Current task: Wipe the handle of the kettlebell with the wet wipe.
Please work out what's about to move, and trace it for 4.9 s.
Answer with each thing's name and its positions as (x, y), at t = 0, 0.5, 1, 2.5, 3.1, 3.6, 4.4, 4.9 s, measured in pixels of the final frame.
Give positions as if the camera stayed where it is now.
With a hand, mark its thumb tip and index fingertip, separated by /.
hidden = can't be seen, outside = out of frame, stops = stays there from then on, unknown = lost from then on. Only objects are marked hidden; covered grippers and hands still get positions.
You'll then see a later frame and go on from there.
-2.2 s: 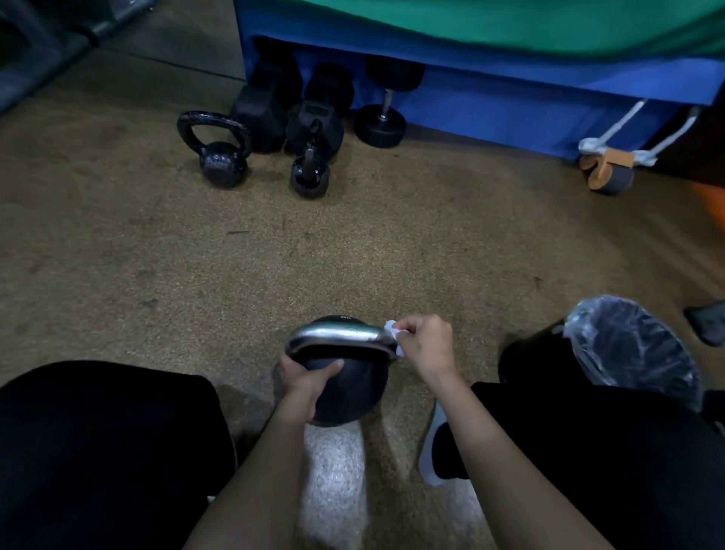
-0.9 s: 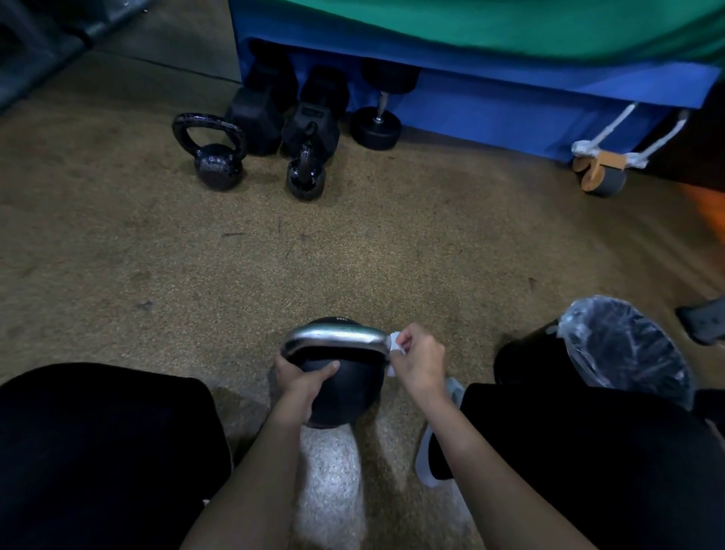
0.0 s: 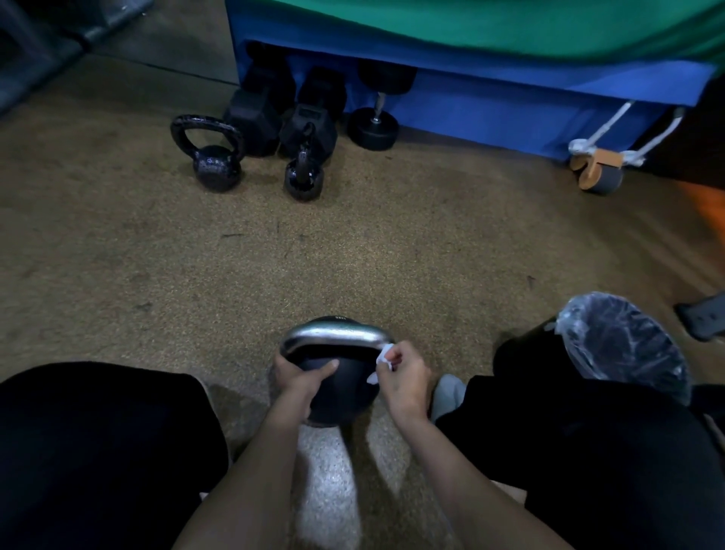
white wet wipe: (383, 358) (383, 351) (381, 359) (382, 327) (378, 325) (377, 326) (385, 327) (387, 332)
right hand: (386, 364)/(386, 363) (392, 360)/(386, 357) (389, 369)/(381, 364) (399, 327)/(384, 324) (382, 329)/(375, 325) (381, 331)/(370, 330) (397, 324)/(388, 320) (393, 334)/(386, 325)

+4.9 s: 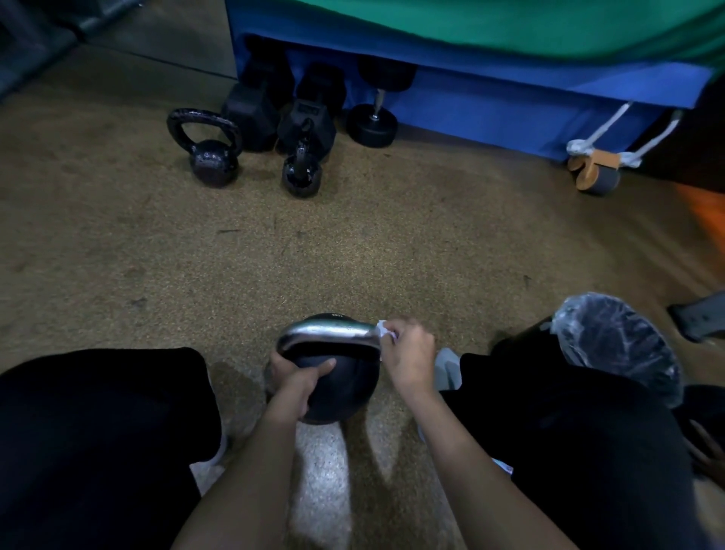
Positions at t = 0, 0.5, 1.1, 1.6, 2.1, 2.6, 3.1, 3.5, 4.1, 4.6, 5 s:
white wet wipe: (384, 330) (382, 335) (371, 352) (374, 349) (386, 336) (380, 325) (376, 323) (374, 322) (377, 322) (373, 322) (378, 326)
right hand: (389, 332)/(383, 323) (388, 344)/(384, 339) (380, 363)/(372, 360) (382, 360)/(375, 357) (392, 342)/(385, 334) (392, 323)/(379, 319) (385, 324)/(373, 325) (380, 328)/(368, 327) (375, 327)/(371, 325) (384, 323)/(373, 320) (389, 325)/(378, 319)

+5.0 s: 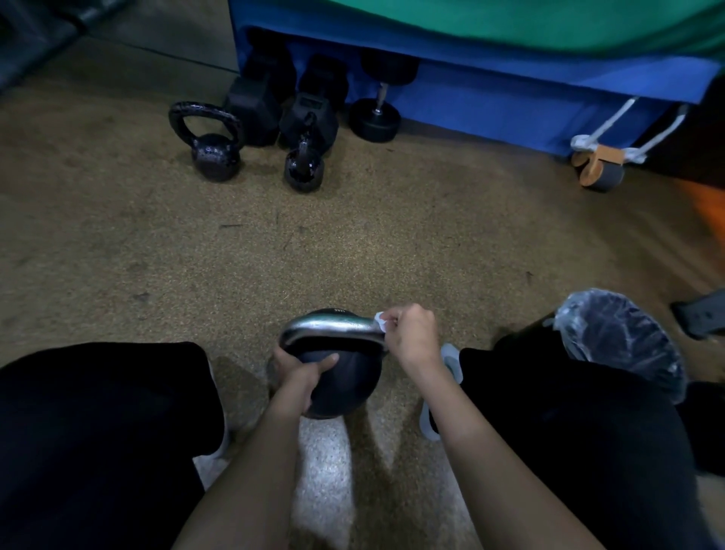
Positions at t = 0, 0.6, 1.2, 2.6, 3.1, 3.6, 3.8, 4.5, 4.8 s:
white wet wipe: (381, 321) (382, 327) (384, 336) (383, 330) (380, 320) stops
right hand: (392, 320)/(381, 314) (389, 332)/(381, 325) (389, 348)/(382, 345) (391, 340)/(381, 334) (389, 317)/(376, 316) (376, 326)/(368, 325) (383, 326)/(370, 327) (398, 315)/(383, 311) (394, 319)/(383, 311)

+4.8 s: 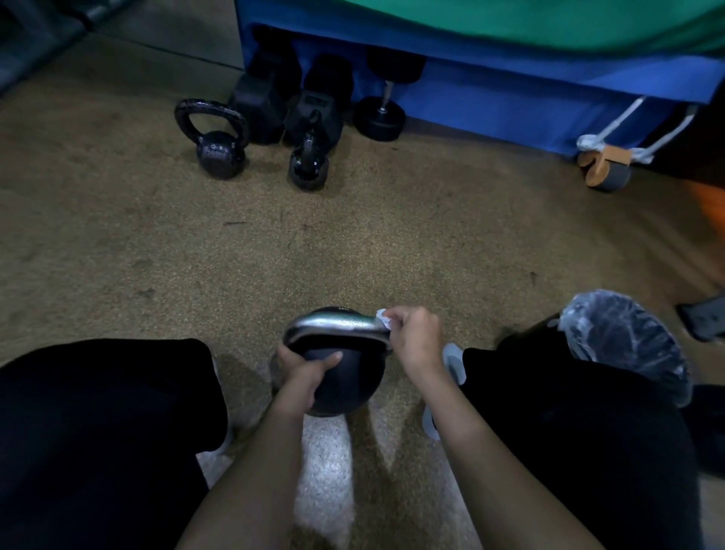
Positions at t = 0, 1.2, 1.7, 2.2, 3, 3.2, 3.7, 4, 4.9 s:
white wet wipe: (383, 318) (377, 340) (382, 328) (384, 318) (383, 317) (381, 318) (379, 316) (377, 316) (380, 325)
right hand: (399, 318)/(388, 310) (386, 352)/(375, 349) (390, 338)/(381, 332) (402, 321)/(386, 312) (388, 320)/(377, 318) (389, 319)/(377, 318) (394, 314)/(379, 312) (391, 318)/(378, 311) (389, 336)/(379, 330)

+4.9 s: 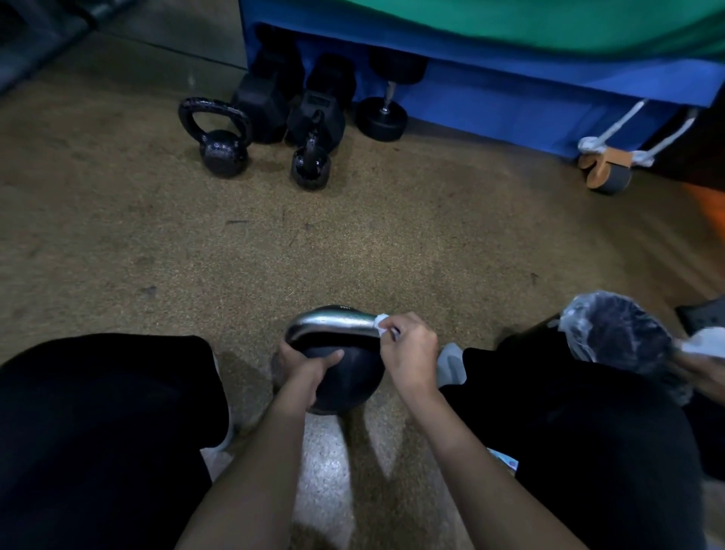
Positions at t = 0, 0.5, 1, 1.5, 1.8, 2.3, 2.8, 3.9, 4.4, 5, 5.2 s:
white wet wipe: (382, 323) (373, 344) (383, 327) (379, 321) (377, 313) (377, 313) (376, 314) (386, 318) (386, 321) (376, 340) (380, 338)
right hand: (390, 335)/(380, 328) (385, 352)/(373, 347) (394, 338)/(385, 328) (390, 328)/(379, 318) (389, 316)/(372, 307) (391, 311)/(371, 313) (386, 316)/(367, 326) (394, 323)/(384, 314) (395, 328)/(384, 318) (387, 350)/(377, 347) (387, 346)/(379, 341)

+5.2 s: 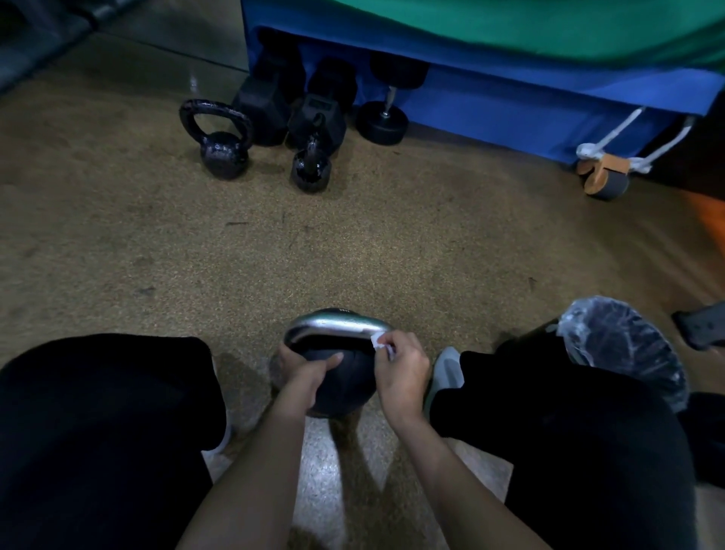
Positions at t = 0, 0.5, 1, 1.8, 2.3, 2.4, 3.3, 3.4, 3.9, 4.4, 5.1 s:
white wet wipe: (379, 341) (384, 323) (377, 316) (379, 315) (374, 316) (379, 315) (375, 320) (378, 321) (371, 323) (369, 330) (368, 330)
right hand: (386, 350)/(378, 344) (396, 330)/(383, 320) (392, 316)/(375, 311) (389, 316)/(372, 316) (390, 313)/(374, 313) (393, 315)/(376, 314) (386, 321)/(371, 315) (389, 322)/(373, 316) (382, 327)/(369, 323) (382, 334)/(367, 331) (381, 333)/(368, 334)

